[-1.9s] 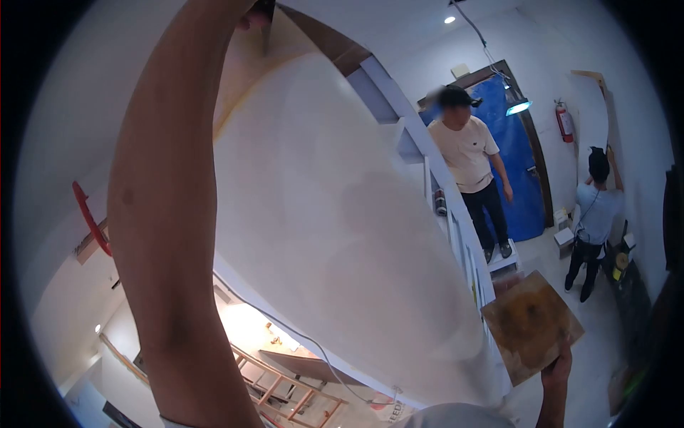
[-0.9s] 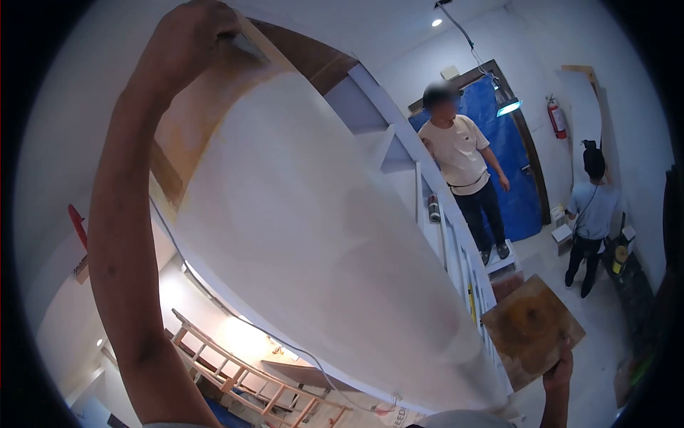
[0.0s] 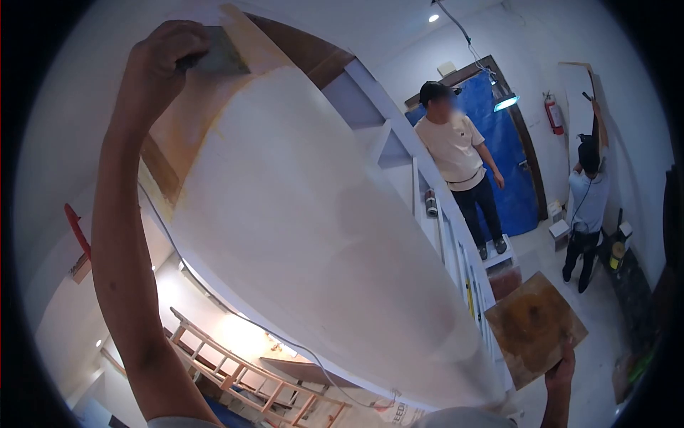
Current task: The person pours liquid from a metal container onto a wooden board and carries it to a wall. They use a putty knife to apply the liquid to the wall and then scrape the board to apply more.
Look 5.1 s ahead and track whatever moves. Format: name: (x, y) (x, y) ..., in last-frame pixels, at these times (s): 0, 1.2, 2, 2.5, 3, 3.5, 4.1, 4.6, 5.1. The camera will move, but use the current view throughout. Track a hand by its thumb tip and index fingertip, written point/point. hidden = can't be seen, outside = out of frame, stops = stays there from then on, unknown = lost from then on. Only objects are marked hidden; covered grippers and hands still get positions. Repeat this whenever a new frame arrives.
metal putty knife: (217, 51) (286, 47) (286, 48) (274, 45) (257, 52) (254, 54) (276, 50) (270, 50) (258, 53)
left hand: (184, 54)/(201, 40) (269, 18)/(271, 20) (284, 9)/(281, 9) (276, 2)/(272, 4) (237, 28)/(238, 25) (230, 23)/(234, 21) (265, 22)/(259, 24) (261, 19)/(255, 21) (249, 39)/(241, 35)

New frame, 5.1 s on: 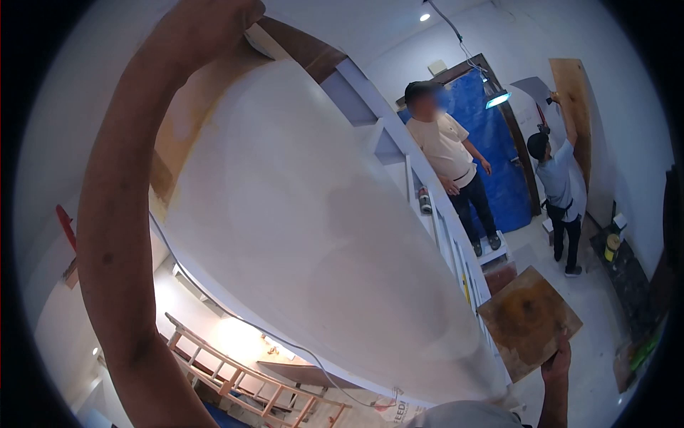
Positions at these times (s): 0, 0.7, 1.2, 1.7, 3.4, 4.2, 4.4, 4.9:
metal putty knife: (258, 44) (203, 67) (175, 95) (158, 143) hidden (548, 272) (560, 285) (534, 287)
square wooden board: (529, 323) (529, 323) (534, 320) (531, 318) hidden (544, 330) (545, 329) (548, 325)
left hand: (249, 30)/(241, 26) (172, 59)/(177, 59) (149, 109)/(153, 100) (146, 159)/(144, 156) unknown

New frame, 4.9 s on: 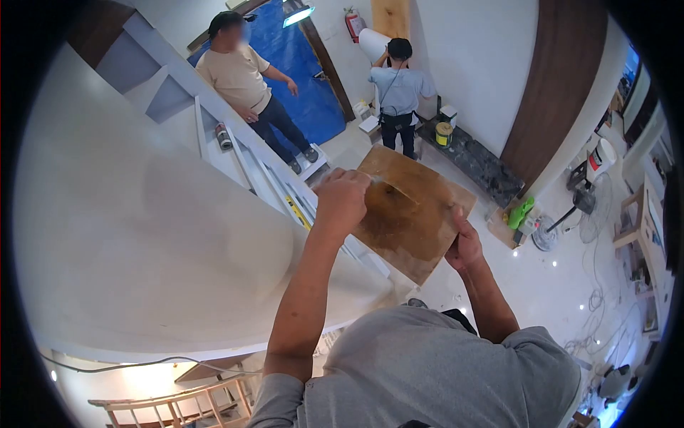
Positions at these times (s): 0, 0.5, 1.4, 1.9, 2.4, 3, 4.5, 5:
metal putty knife: (372, 180) (400, 206) (397, 193) (397, 153) (384, 170) hidden hidden hidden
square wooden board: (406, 214) (412, 206) (417, 200) (409, 217) (399, 220) (387, 224) hidden hidden
left hand: (359, 196)/(369, 187) (386, 215)/(388, 212) (398, 199)/(392, 201) (374, 146)/(372, 140) (378, 186)/(380, 183) unknown
right hand: (460, 208)/(438, 202) (462, 205)/(444, 199) (431, 216)/(428, 205) (438, 222)/(427, 216) (447, 217)/(428, 214) (434, 216)/(414, 210) unknown

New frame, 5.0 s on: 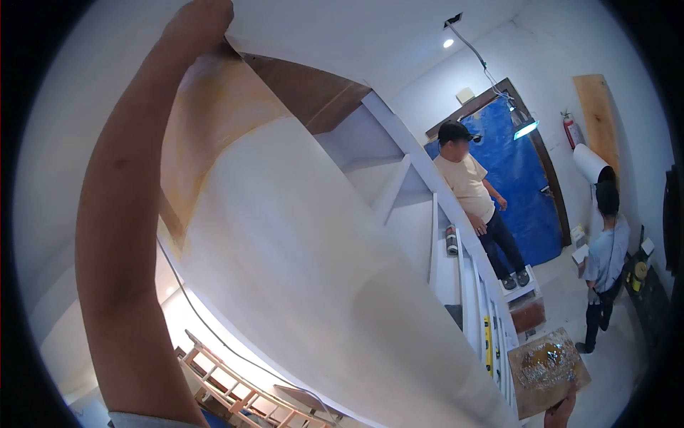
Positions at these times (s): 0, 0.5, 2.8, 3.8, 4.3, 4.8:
metal putty knife: (231, 47) (182, 61) (251, 52) (244, 28) (229, 52) (205, 58)
left hand: (214, 24)/(212, 25) (175, 26)/(174, 27) (235, 36)/(239, 36) (218, 25)/(221, 21) (222, 20)/(217, 23) (186, 34)/(180, 42)

